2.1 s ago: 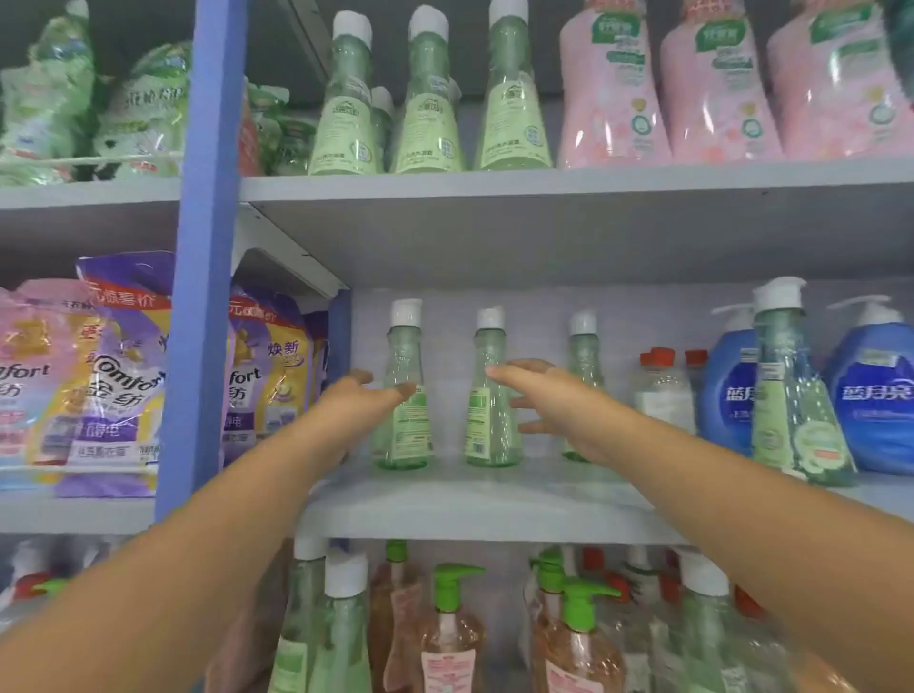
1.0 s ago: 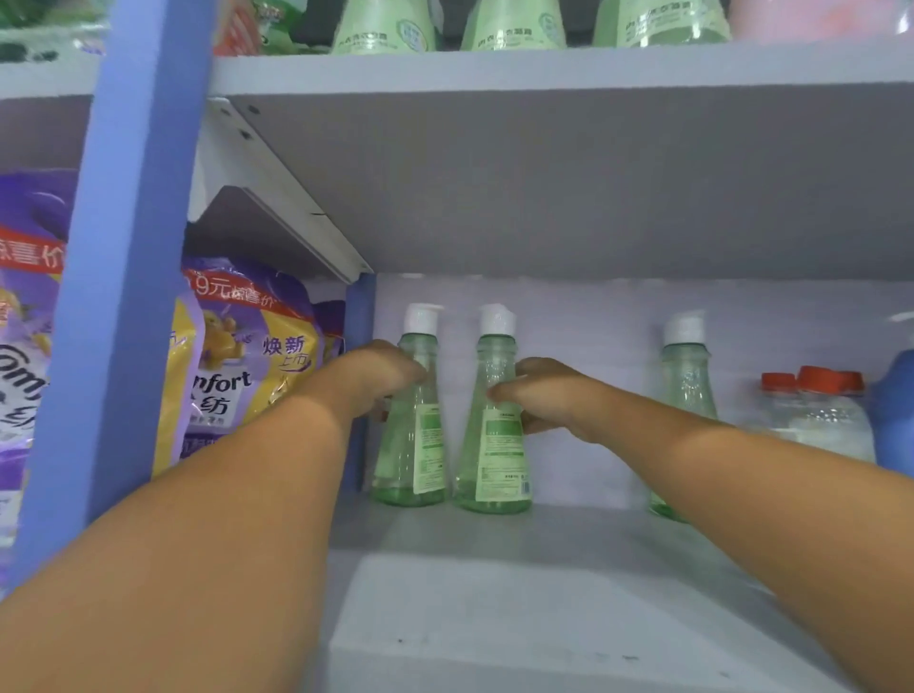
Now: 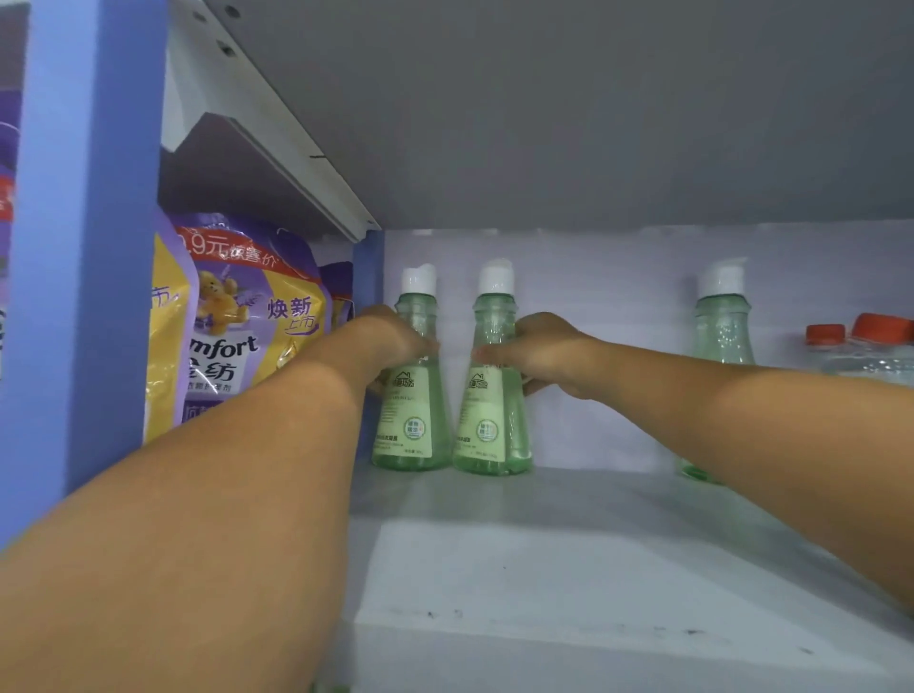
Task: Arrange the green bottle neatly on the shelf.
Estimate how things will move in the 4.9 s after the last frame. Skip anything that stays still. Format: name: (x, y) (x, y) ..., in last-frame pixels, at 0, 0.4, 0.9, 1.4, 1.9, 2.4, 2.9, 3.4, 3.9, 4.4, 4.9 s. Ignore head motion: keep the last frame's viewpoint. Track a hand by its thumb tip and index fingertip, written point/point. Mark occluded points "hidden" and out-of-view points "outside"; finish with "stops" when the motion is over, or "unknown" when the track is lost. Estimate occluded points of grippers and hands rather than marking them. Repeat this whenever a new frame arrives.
green pump bottle: (414, 386) (412, 385) (411, 385) (426, 369) stops
green pump bottle: (494, 386) (492, 385) (492, 387) (500, 368) stops
green pump bottle: (723, 364) (723, 364) (723, 364) (723, 364) (715, 391) (563, 385) (447, 385) (415, 383) (415, 383) (396, 382) (391, 381)
green pump bottle with round sticker: outside outside outside outside outside (859, 396) (631, 386) (588, 387) (581, 387) stops
left hand: (442, 351)/(414, 345) (434, 346)/(414, 348) (444, 341)/(401, 338) (757, 330)/(682, 329) (757, 349)/(719, 349) (588, 326)/(551, 321) (507, 330)/(434, 318) (432, 327)/(407, 323) (441, 320)/(417, 334) (410, 317)/(376, 315) (409, 353)/(382, 357)
right hand: (473, 352)/(485, 353) (474, 363)/(484, 363) (473, 360)/(487, 362) outside outside (775, 358)/(763, 362) (584, 340)/(608, 346) (559, 345)/(573, 356) (550, 364)/(569, 366) (553, 379)/(574, 372) (555, 377)/(580, 370)

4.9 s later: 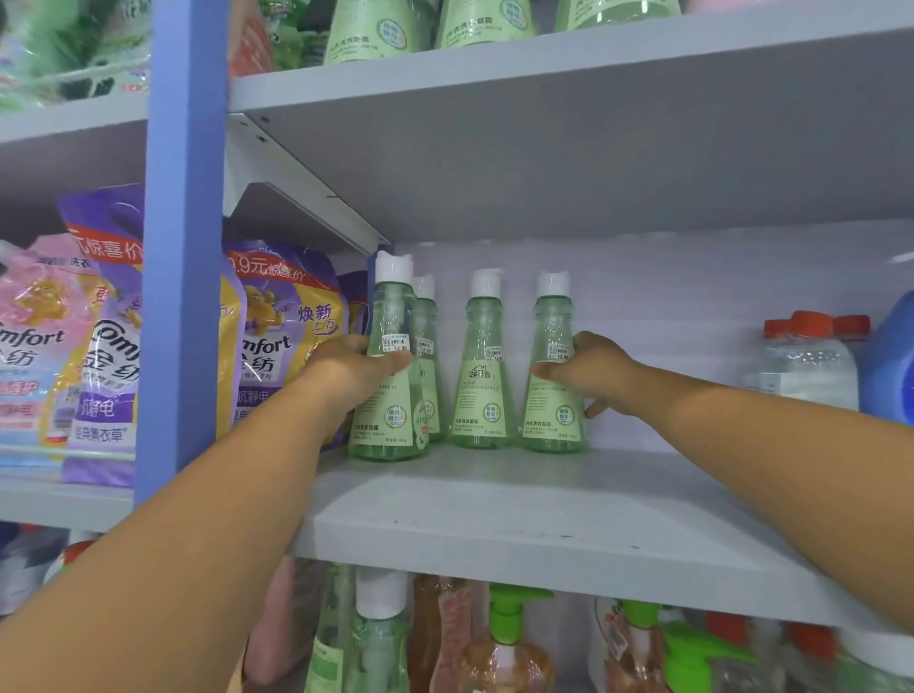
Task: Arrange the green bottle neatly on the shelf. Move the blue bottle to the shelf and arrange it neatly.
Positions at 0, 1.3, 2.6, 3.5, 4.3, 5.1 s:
green pump bottle with round sticker: (553, 376) (569, 354) stops
green pump bottle with price tag on cap: outside outside (837, 388) (783, 349) (783, 349) hidden
blue pump detergent bottle: (894, 364) (894, 364) (894, 364) outside outside hidden
left hand: (408, 349)/(386, 352) outside (878, 383)/(765, 365) outside unknown
right hand: (533, 368)/(559, 361) outside outside outside unknown

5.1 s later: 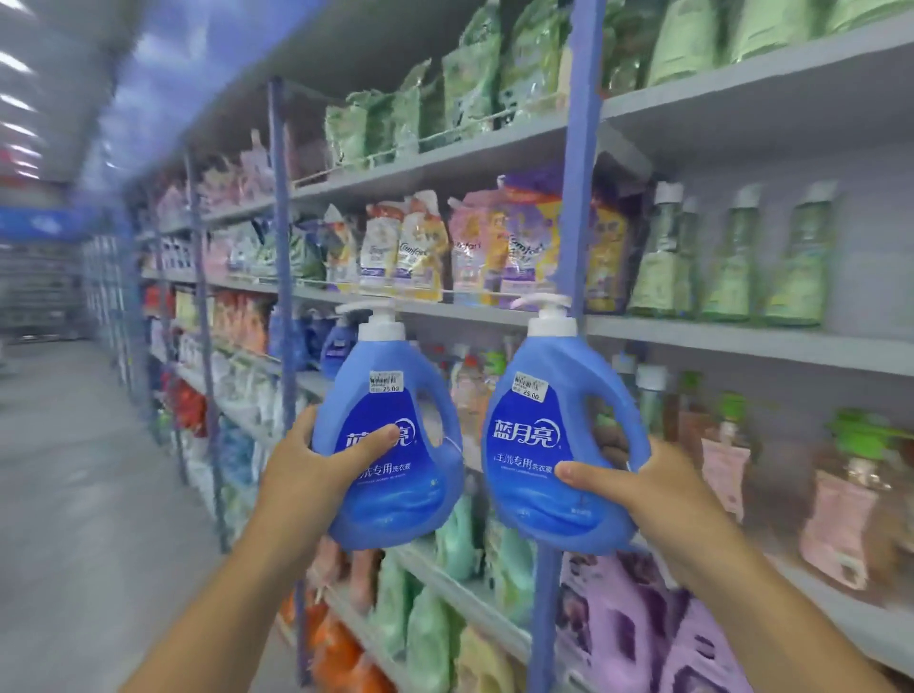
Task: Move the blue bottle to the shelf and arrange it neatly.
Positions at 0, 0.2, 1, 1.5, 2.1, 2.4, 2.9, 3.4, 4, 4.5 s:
blue pump detergent bottle: (388, 443) (314, 431) (347, 382) (387, 378) (405, 365) stops
blue pump detergent bottle: (564, 440) (462, 434) (437, 402) (457, 402) (463, 406) stops
blue pump detergent bottle: (340, 347) (340, 347) (340, 347) (340, 347) (340, 347) (339, 355) (354, 364) (360, 363) stops
blue pump detergent bottle: hidden hidden hidden (381, 370) (381, 370) (381, 370) (347, 347) (310, 319) stops
blue pump detergent bottle: hidden hidden hidden (326, 340) (326, 340) (326, 340) (326, 340) (328, 342) (343, 352) (341, 350)
left hand: (395, 437)/(363, 410) (315, 425)/(291, 404) (349, 379)/(340, 376) (389, 379)/(379, 367) (339, 358)/(336, 350) (336, 353)/(332, 340) (340, 359)/(352, 347) (339, 342)/(333, 332) (350, 337)/(356, 335) (379, 345)/(374, 329)
right hand: (557, 484)/(566, 441) (444, 461)/(459, 432) (411, 406)/(428, 402) (425, 403)/(447, 394) (370, 379)/(393, 365) (355, 359)/(375, 347) (366, 347)/(379, 335) (353, 345)/(363, 336) (347, 342)/(377, 334) (349, 345)/(376, 337)

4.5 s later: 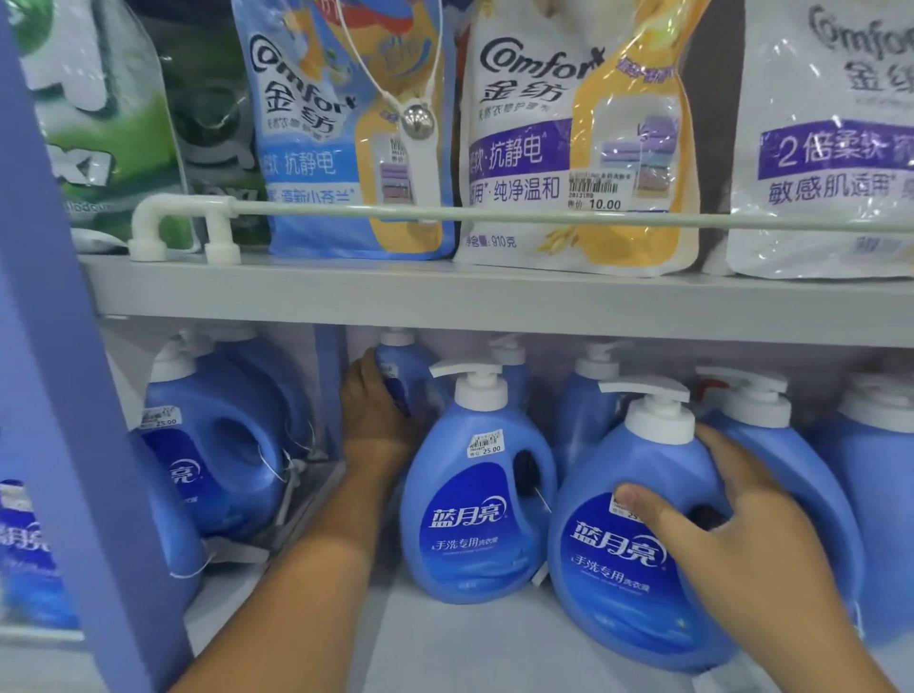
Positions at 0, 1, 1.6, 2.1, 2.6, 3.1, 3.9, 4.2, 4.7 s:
blue pump detergent bottle: (650, 543) (569, 539) (494, 525) (383, 495) (373, 476) (381, 474) (387, 463) stops
blue pump detergent bottle: (477, 500) (390, 472) (396, 433) (414, 391) stops
blue pump detergent bottle: (514, 383) (514, 383) (514, 383) (514, 383) (499, 434) (507, 428) (497, 412) stops
blue pump detergent bottle: (586, 414) (586, 414) (586, 414) (586, 414) (586, 414) (586, 414) (597, 455) (593, 456) (537, 463)
left hand: (437, 403)/(373, 354) (370, 453)/(349, 404) (370, 427)/(361, 380) (386, 506)/(338, 440) (362, 492)/(309, 434) (382, 502)/(325, 434) (391, 498)/(329, 437) (370, 498)/(327, 449) (373, 499)/(328, 449)
right hand: (630, 498)/(661, 422) (555, 505)/(591, 419) (487, 531)/(529, 432) (507, 393)/(517, 384) (497, 365)/(488, 351) (498, 333)/(522, 342) (590, 367)/(637, 346) (577, 372)/(644, 339) (489, 459)/(565, 389)

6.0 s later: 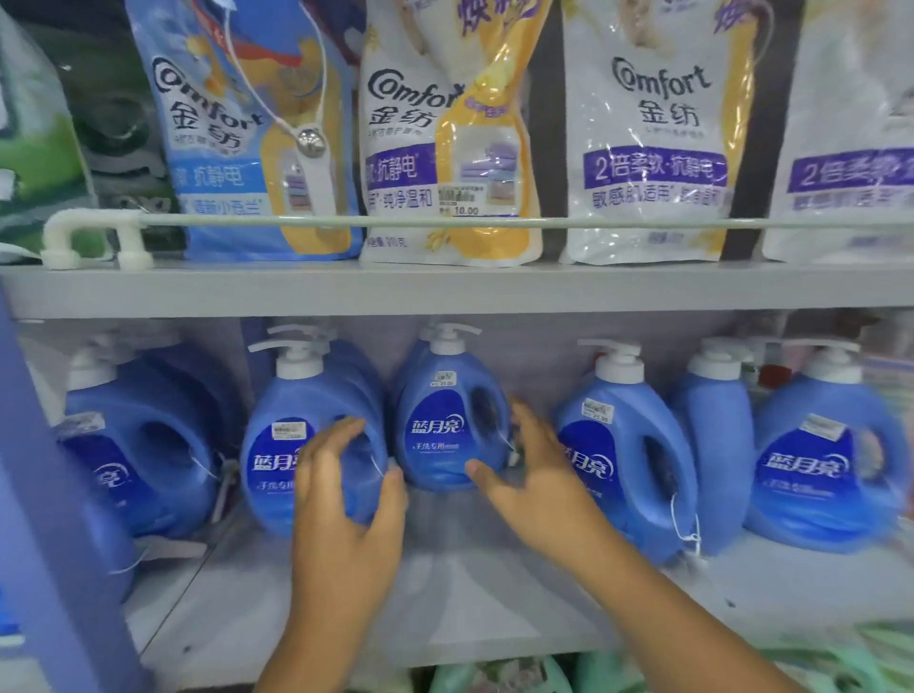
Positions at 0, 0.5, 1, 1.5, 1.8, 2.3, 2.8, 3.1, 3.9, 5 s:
blue pump detergent bottle: (717, 450) (716, 460) (679, 497) (498, 494) (452, 450) (426, 416) stops
blue pump detergent bottle: (828, 460) (828, 460) (828, 460) (828, 460) (828, 460) (801, 456) (616, 492) (499, 480) (466, 481) (471, 480)
blue pump detergent bottle: (626, 464) (652, 473) (585, 525) (347, 524) (312, 515) (332, 492) (335, 493) (321, 497) (299, 498) (294, 499)
left hand: (395, 470)/(363, 421) (642, 442)/(598, 384) (566, 479)/(470, 404) (363, 482)/(274, 418) (352, 520)/(244, 432) (361, 499)/(246, 440) (364, 492)/(253, 438) (354, 495)/(238, 440) (310, 506)/(247, 459) (302, 514)/(226, 456)
right hand: (468, 460)/(494, 398) (682, 393)/(702, 353) (657, 434)/(658, 393) (456, 497)/(528, 394) (438, 501)/(517, 420) (773, 387)/(822, 395) (594, 421)/(623, 409) (495, 451)/(536, 398) (428, 520)/(507, 416) (513, 366)/(477, 393)

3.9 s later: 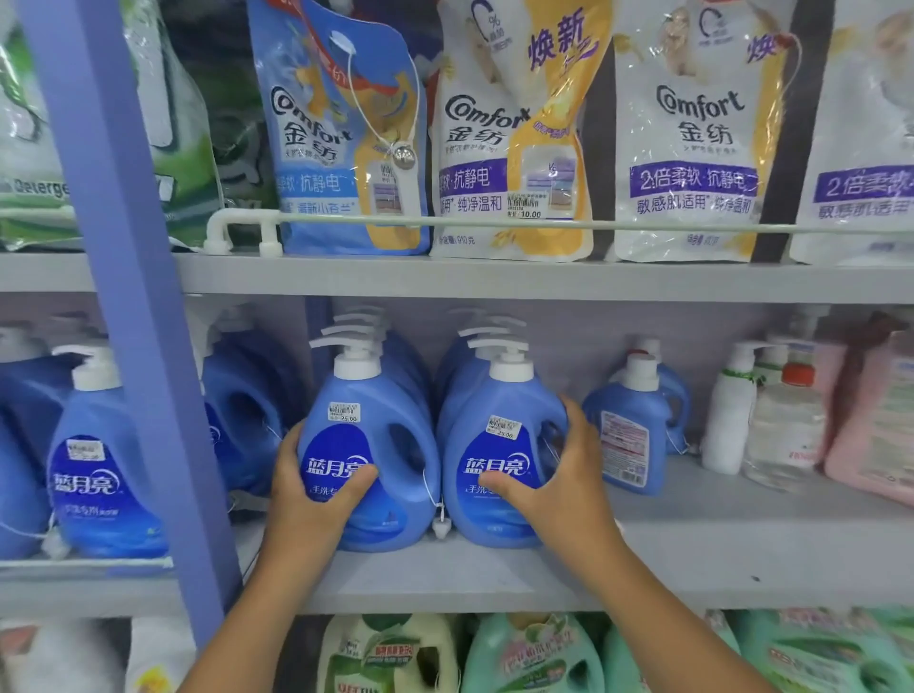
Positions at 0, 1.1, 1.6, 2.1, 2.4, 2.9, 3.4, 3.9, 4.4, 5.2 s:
small blue bottle with white cap: (628, 433) (628, 433) (628, 433) (628, 433) (628, 433) (628, 433) (628, 433) (628, 433) (627, 434) (637, 460)
small clear bottle with red cap: hidden hidden hidden hidden hidden hidden hidden hidden (643, 361) (648, 395)
left hand: (373, 470)/(324, 425) (371, 472)/(306, 421) (374, 474)/(306, 421) (355, 451)/(300, 419) (347, 451)/(291, 419) (344, 447)/(292, 422) (362, 457)/(294, 417) (380, 490)/(334, 450) (667, 482)/(640, 444) (674, 478)/(632, 447)
right hand: (481, 482)/(548, 398) (552, 357)/(516, 382) (549, 357)/(514, 382) (563, 392)/(535, 413) (551, 403)/(528, 420) (524, 427)/(535, 404) (492, 474)/(540, 413) (559, 466)/(597, 426) (622, 428)/(643, 416) (641, 364)/(659, 374)

